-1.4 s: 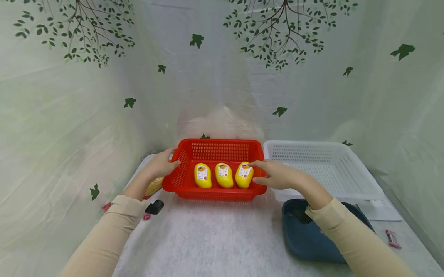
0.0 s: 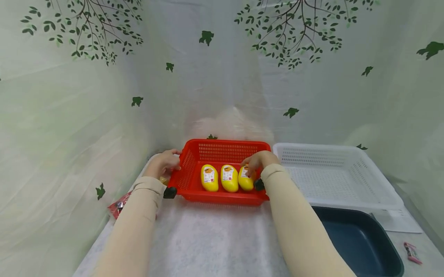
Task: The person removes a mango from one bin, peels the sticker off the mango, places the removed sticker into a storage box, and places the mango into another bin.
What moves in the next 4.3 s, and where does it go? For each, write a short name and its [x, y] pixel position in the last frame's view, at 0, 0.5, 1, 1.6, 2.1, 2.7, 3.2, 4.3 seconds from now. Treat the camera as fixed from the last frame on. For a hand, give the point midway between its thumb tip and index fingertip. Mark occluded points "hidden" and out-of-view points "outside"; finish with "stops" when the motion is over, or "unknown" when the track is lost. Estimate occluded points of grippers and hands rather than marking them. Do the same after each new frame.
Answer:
yellow mango: [246, 178] [244, 179] [245, 179] [245, 175] [248, 171] [252, 169] [255, 174] [257, 197]
white and orange fruit sticker: [246, 172] [242, 173] [242, 173] [242, 169] [245, 165] [250, 163] [253, 168] [257, 193]
right hand: [238, 170] [233, 171] [233, 171] [233, 169] [235, 166] [238, 165] [241, 169] [245, 193]

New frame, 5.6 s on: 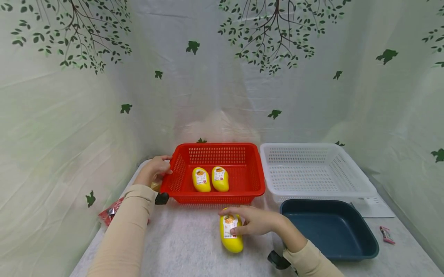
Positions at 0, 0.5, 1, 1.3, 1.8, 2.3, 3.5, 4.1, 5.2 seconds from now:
left hand: [164, 164] [165, 164] [165, 164] [166, 164] [167, 165] [174, 180] [222, 224] stops
right hand: [219, 225] [220, 226] [219, 228] [219, 226] [224, 222] [233, 215] [225, 221] [228, 221] [228, 222]

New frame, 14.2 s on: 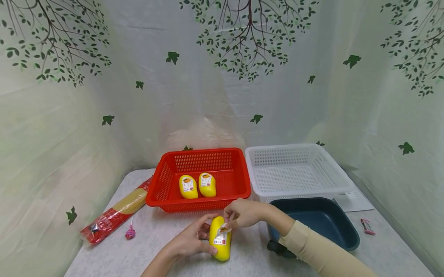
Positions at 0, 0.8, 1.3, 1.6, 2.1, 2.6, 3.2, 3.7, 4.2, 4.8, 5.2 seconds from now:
white and orange fruit sticker: [222, 235] [223, 234] [224, 234] [225, 233] [236, 226] [274, 224] [287, 231] stops
right hand: [221, 227] [223, 228] [224, 228] [225, 227] [233, 223] [271, 222] [281, 228] [280, 227] [280, 227] [280, 227] [280, 224]

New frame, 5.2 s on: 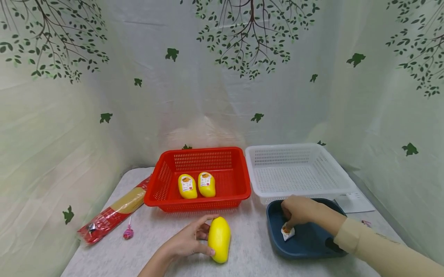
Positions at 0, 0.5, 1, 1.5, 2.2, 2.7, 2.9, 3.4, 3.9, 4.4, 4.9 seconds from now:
yellow mango: [219, 240] [220, 240] [219, 241] [217, 227] [237, 173] [255, 154] [260, 155] [265, 159] [271, 169] [275, 177] [273, 182]
left hand: [210, 233] [211, 232] [212, 232] [209, 219] [230, 166] [248, 149] [254, 150] [260, 153] [266, 163] [269, 170] [267, 175]
right hand: [281, 225] [281, 207] [301, 177] [321, 161] [333, 165] [335, 169] stops

